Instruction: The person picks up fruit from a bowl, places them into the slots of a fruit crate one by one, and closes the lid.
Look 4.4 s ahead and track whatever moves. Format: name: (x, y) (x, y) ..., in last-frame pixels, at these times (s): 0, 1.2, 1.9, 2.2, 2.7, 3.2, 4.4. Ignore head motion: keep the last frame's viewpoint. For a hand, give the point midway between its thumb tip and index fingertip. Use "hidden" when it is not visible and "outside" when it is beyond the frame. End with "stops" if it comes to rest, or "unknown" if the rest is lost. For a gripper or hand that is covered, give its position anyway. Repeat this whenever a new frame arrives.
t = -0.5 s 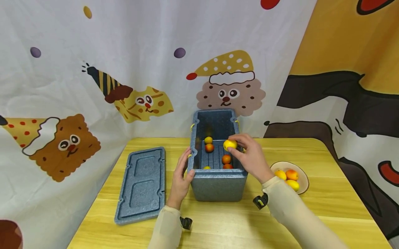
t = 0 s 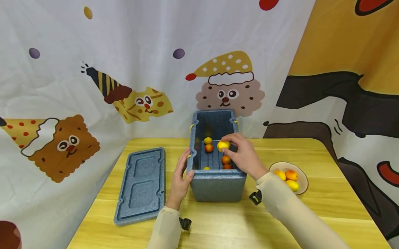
small yellow mango: (223, 146) hidden (215, 154) stops
right hand: (223, 146) (219, 149) (223, 147) (234, 145) (268, 153) (275, 167) (277, 178)

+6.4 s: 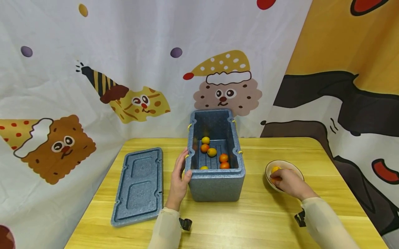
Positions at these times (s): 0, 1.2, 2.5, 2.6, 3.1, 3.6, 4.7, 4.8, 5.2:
small red-orange mango: (275, 181) (274, 160) (243, 137) (239, 138) (230, 142) (225, 146) (213, 157) stops
right hand: (273, 181) (278, 156) (244, 133) (241, 135) (231, 140) (224, 144) (223, 149) (227, 147) (258, 144)

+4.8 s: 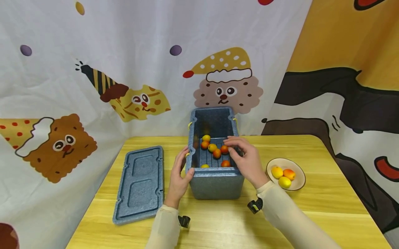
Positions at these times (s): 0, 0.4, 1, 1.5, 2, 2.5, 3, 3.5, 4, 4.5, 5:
small red-orange mango: (289, 174) (289, 174) (289, 174) (289, 174) (288, 174) (286, 174) (285, 174) (285, 172) (285, 167) (269, 150) (252, 143)
right hand: (227, 146) (258, 143) (289, 157) (289, 165) (287, 170) (288, 173) (286, 175) (286, 174) (287, 166) (271, 150) (253, 143)

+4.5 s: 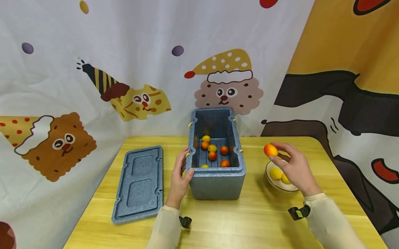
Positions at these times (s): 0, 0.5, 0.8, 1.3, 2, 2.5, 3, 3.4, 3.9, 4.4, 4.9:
small red-orange mango: (271, 150) (253, 143) (243, 142) (239, 142) (224, 146) hidden hidden hidden hidden hidden hidden
right hand: (271, 150) (254, 144) (244, 143) (239, 142) (224, 147) (224, 149) (228, 149) (237, 148) (255, 150) (275, 158) (280, 166)

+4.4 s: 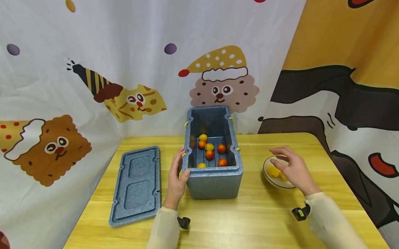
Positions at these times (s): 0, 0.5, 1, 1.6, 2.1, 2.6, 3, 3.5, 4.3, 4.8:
small yellow mango: (283, 176) (283, 176) (283, 174) (282, 175) (281, 175) (281, 174) (283, 169) (274, 150) (243, 138) (223, 140)
right hand: (272, 156) (278, 163) (281, 170) (283, 174) (282, 177) (281, 176) (283, 170) (274, 151) (243, 139) (222, 142)

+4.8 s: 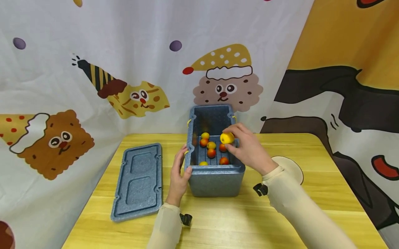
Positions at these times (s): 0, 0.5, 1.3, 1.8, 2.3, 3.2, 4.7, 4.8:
small yellow mango: (227, 138) (220, 139) (215, 159) stops
right hand: (225, 140) (217, 141) (218, 146) (225, 146) (244, 144) (278, 158) (277, 173) (277, 172)

